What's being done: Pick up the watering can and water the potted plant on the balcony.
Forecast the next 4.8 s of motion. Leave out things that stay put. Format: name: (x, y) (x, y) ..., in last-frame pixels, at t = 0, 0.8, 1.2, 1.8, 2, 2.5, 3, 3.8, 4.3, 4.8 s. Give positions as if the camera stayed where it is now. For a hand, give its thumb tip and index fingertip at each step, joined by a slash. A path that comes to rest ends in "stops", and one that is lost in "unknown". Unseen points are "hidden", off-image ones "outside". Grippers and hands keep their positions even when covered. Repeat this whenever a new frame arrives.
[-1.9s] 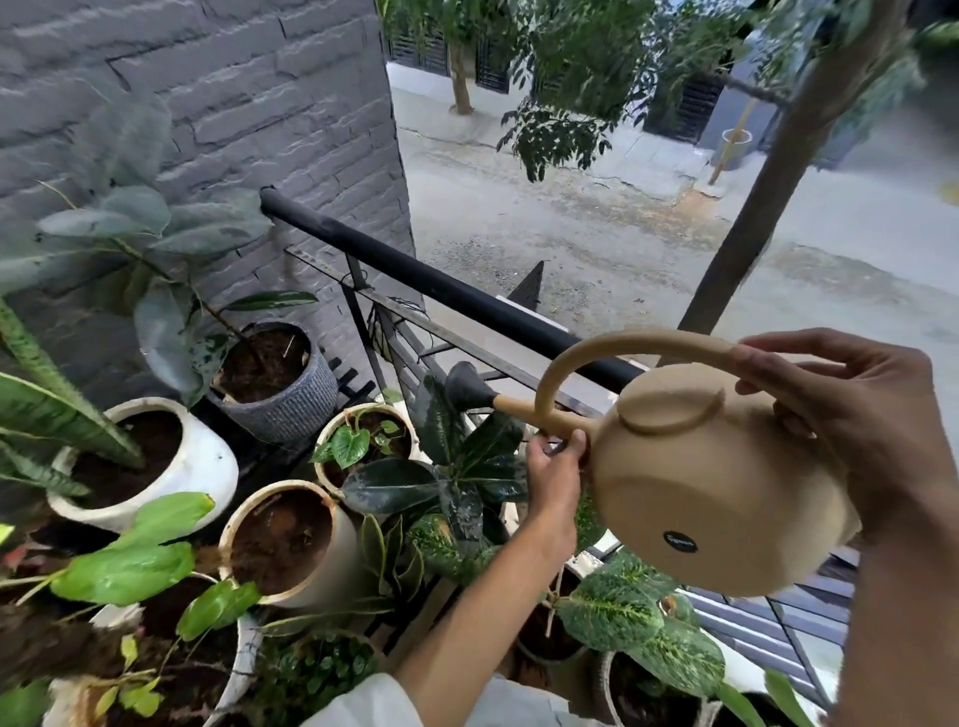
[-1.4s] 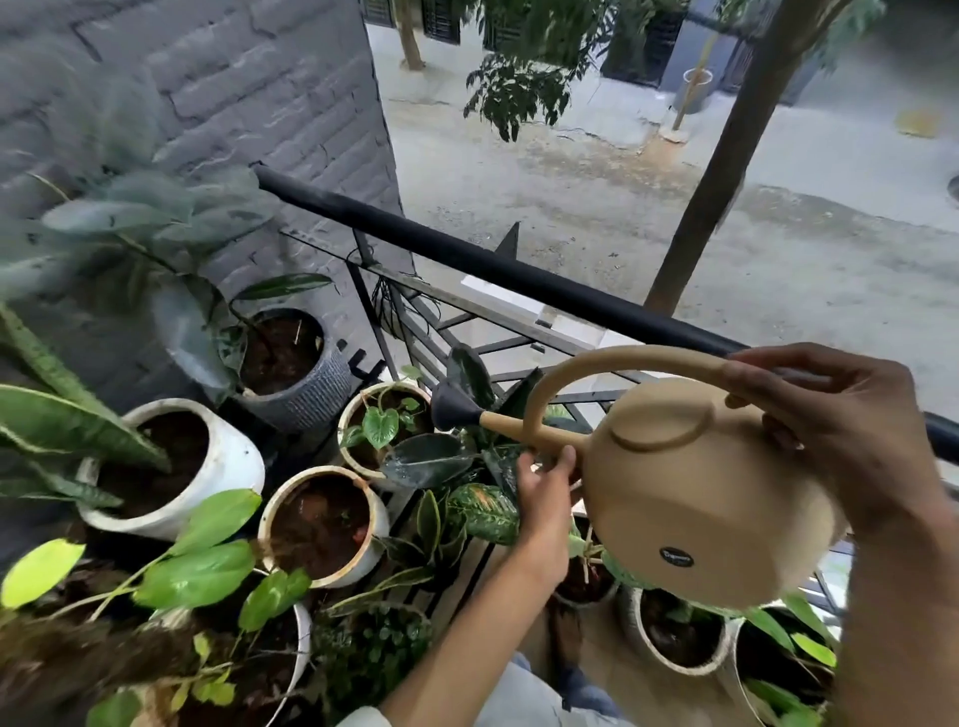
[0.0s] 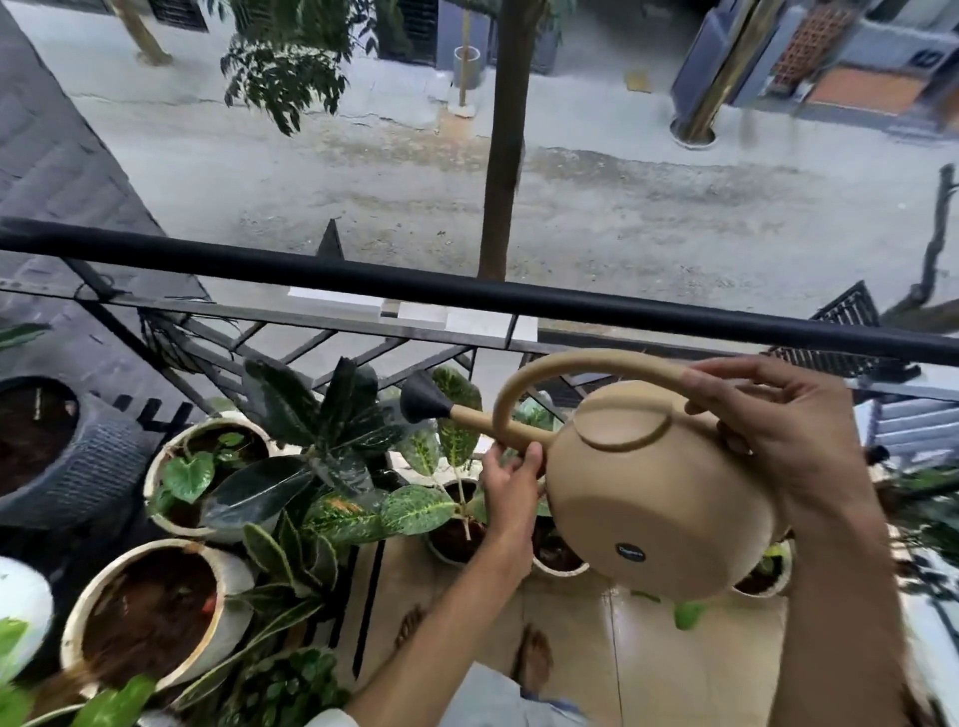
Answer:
beige watering can with black nozzle: (653, 487) (785, 529) (759, 526) (769, 544) (784, 547) (913, 568) outside outside outside outside
left hand: (540, 449)/(514, 436) (650, 490)/(604, 488) (631, 497)/(577, 503) (641, 507)/(588, 510) (654, 511)/(600, 511) (760, 505)/(699, 498) (831, 553)/(778, 531) (816, 590)/(765, 568) (862, 579)/(800, 558) outside/(932, 559)
right hand: (701, 382)/(701, 372) (837, 432)/(818, 413) (795, 438)/(785, 420) (819, 449)/(800, 429) (844, 456)/(824, 438) outside outside outside outside outside

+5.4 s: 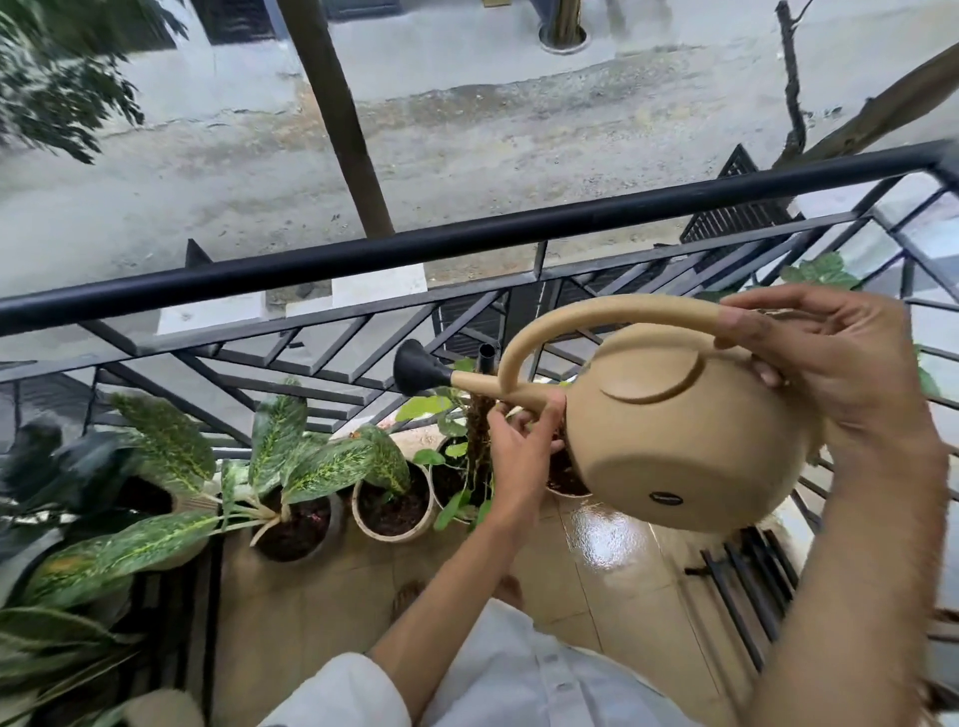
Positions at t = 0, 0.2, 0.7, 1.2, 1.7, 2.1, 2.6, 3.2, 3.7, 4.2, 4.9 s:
beige watering can with black nozzle: (682, 424) (709, 414) (756, 393) (800, 406) (938, 394) outside outside outside outside outside (835, 528)
left hand: (561, 399)/(523, 393) (586, 383)/(540, 369) (638, 343)/(587, 340) (686, 368)/(644, 368) (792, 369)/(731, 381) (849, 376)/(768, 387) (832, 371)/(766, 375) (895, 342)/(860, 343) outside/(952, 368) (897, 447)/(875, 443) (775, 477)/(785, 481)
right hand: (737, 317)/(739, 302) (819, 305)/(807, 297) (844, 295)/(851, 286) (905, 300)/(907, 297) outside outside outside outside outside outside (900, 475)/(883, 482)

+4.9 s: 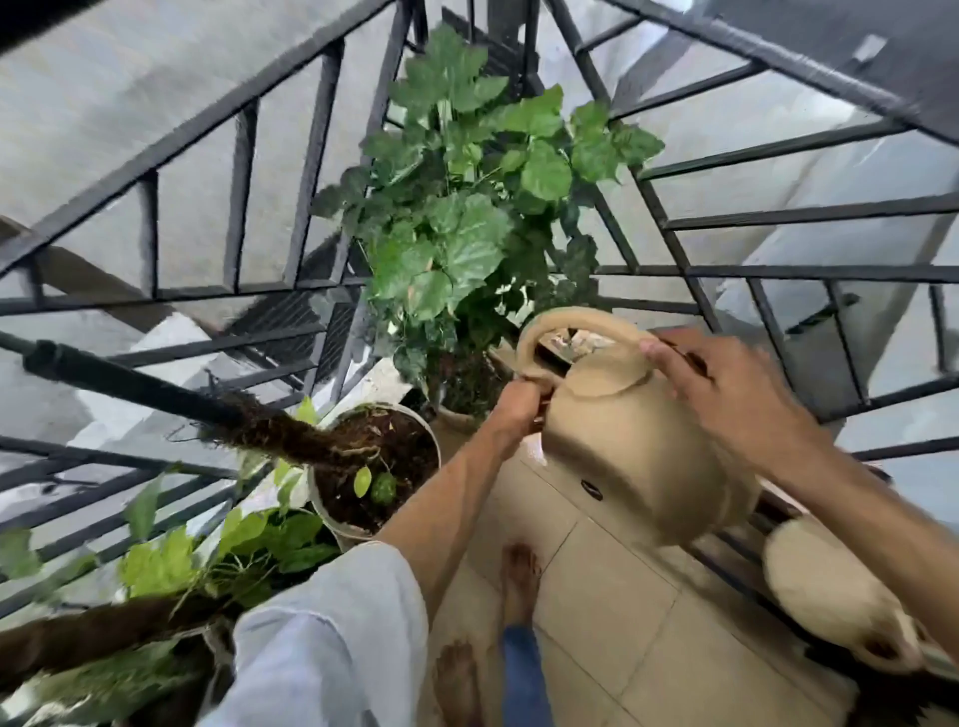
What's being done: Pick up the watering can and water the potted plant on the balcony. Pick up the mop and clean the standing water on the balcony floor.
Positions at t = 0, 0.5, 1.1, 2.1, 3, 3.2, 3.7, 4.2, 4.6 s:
beige watering can with black nozzle: (629, 442) (599, 447) (590, 438) (614, 445) (675, 442) (689, 434) (818, 481) hidden hidden
left hand: (549, 394)/(558, 397) (540, 407)/(551, 407) (525, 398)/(531, 399) (597, 403)/(590, 382) (624, 415)/(620, 406) (612, 418)/(611, 410) (433, 622)/(438, 620) unknown
right hand: (648, 337)/(641, 351) (586, 362)/(599, 383) (574, 355)/(575, 357) (664, 461)/(669, 458) (710, 468)/(715, 448) (734, 453)/(738, 438) (769, 504)/(709, 429) unknown

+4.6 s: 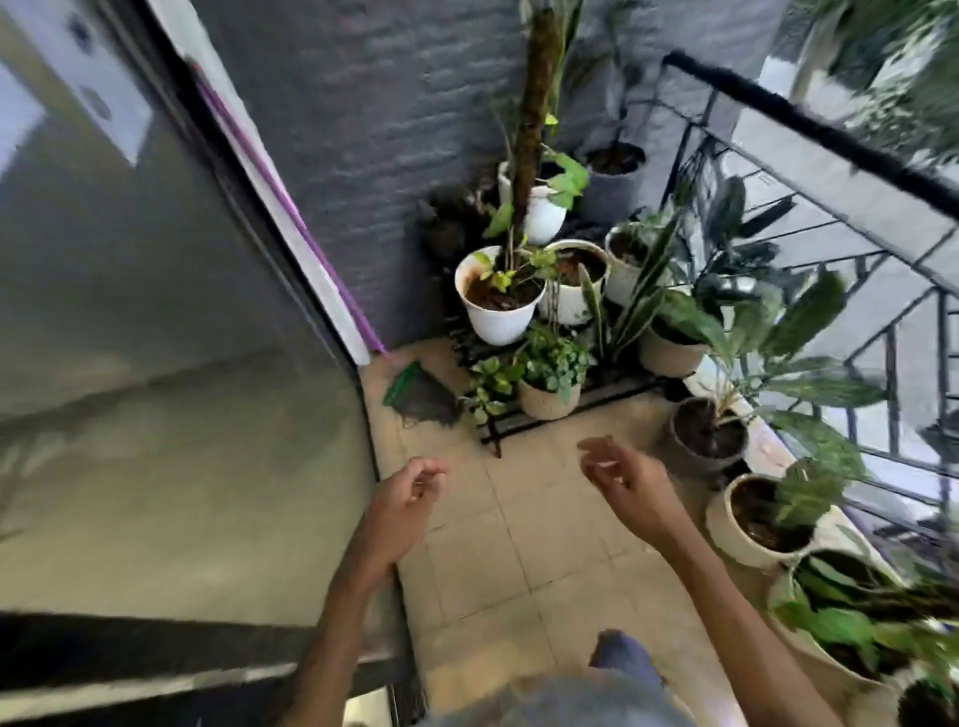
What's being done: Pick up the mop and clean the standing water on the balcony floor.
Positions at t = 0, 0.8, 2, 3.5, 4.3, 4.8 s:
mop with purple handle: (318, 258) (318, 258) (301, 223) (353, 489) (472, 449) (574, 397)
left hand: (440, 483)/(448, 477) (355, 290)/(362, 285) (278, 146)/(288, 163) (306, 430)/(311, 451) (470, 383)/(476, 401) (543, 326)/(552, 350)
right hand: (590, 469)/(581, 455) (425, 269)/(420, 273) (376, 180)/(373, 184) (345, 496)/(365, 480) (468, 443)/(491, 434) (583, 372)/(585, 375)

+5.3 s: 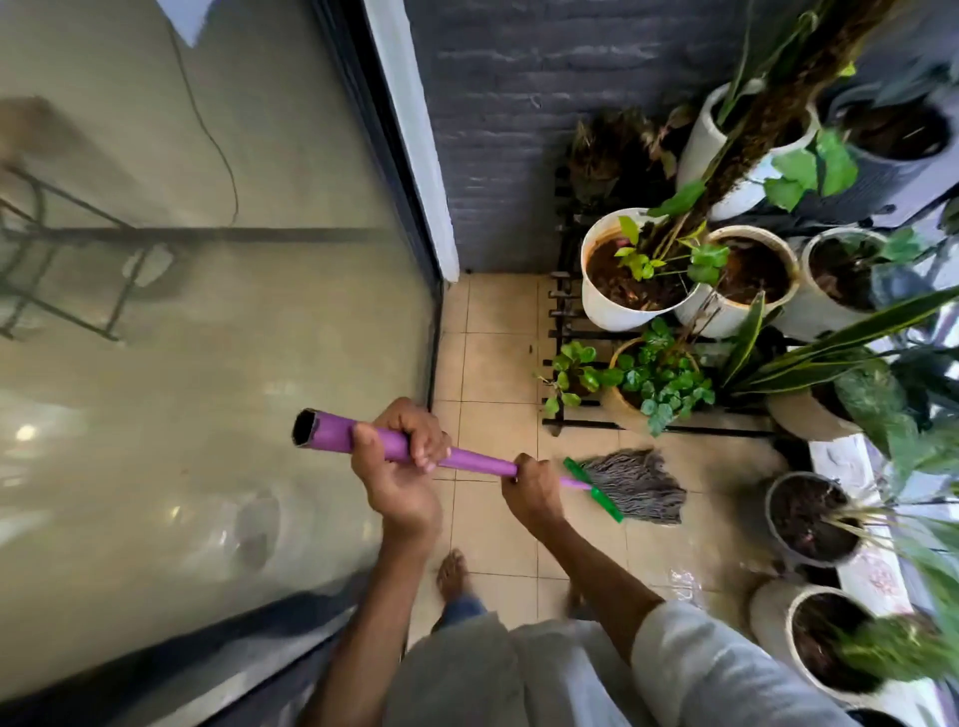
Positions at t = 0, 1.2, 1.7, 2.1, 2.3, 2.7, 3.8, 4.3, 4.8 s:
mop with purple handle: (509, 469) (729, 537) (509, 465) (430, 463) (540, 534) outside (686, 500) (759, 585) outside
left hand: (372, 408)/(418, 455) (707, 454)/(651, 500) (485, 401)/(458, 461) (371, 393)/(336, 435) (508, 482)/(481, 522) (752, 719)/outside unknown
right hand: (506, 464)/(512, 462) (710, 546)/(708, 548) (503, 490)/(506, 483) (441, 453)/(451, 456) (538, 513)/(546, 511) outside (683, 503)/(679, 503) (712, 558)/(715, 559) outside

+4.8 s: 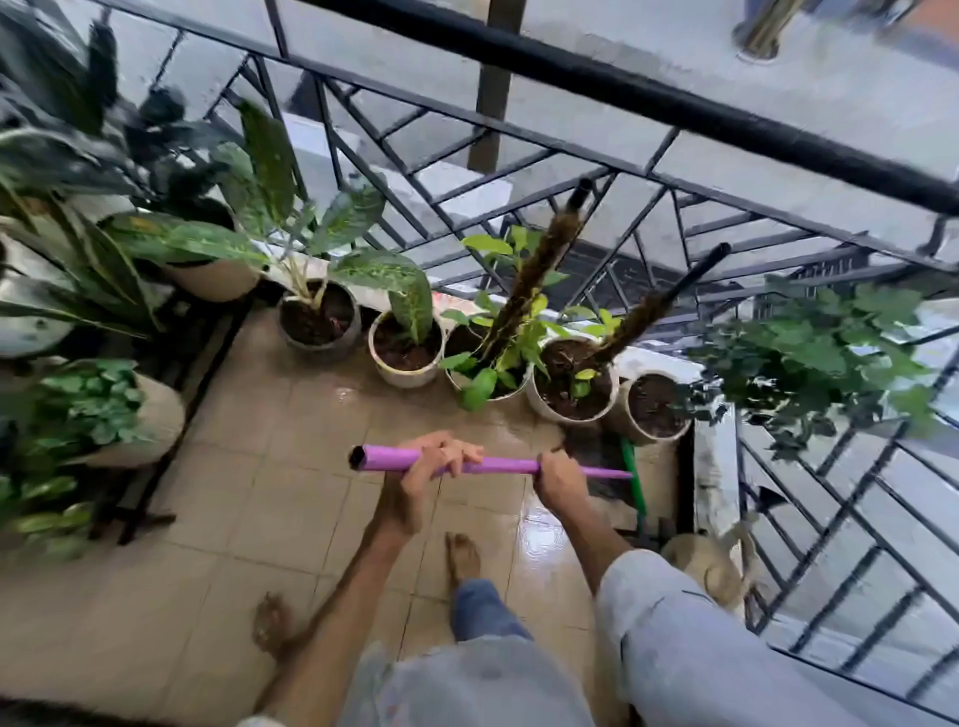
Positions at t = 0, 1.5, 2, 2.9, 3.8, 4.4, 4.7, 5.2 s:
mop with purple handle: (536, 466) outside (318, 507) (298, 428) (65, 398) (586, 453) (549, 447) (204, 436)
left hand: (454, 450)/(460, 474) outside (155, 463)/(186, 478) (143, 344)/(104, 414) outside (514, 416)/(506, 448) (493, 402)/(491, 435) outside
right hand: (552, 463)/(553, 461) outside (366, 497)/(371, 490) (328, 439)/(337, 438) (153, 409)/(174, 410) (591, 460)/(593, 464) (548, 459)/(547, 467) (235, 434)/(242, 435)

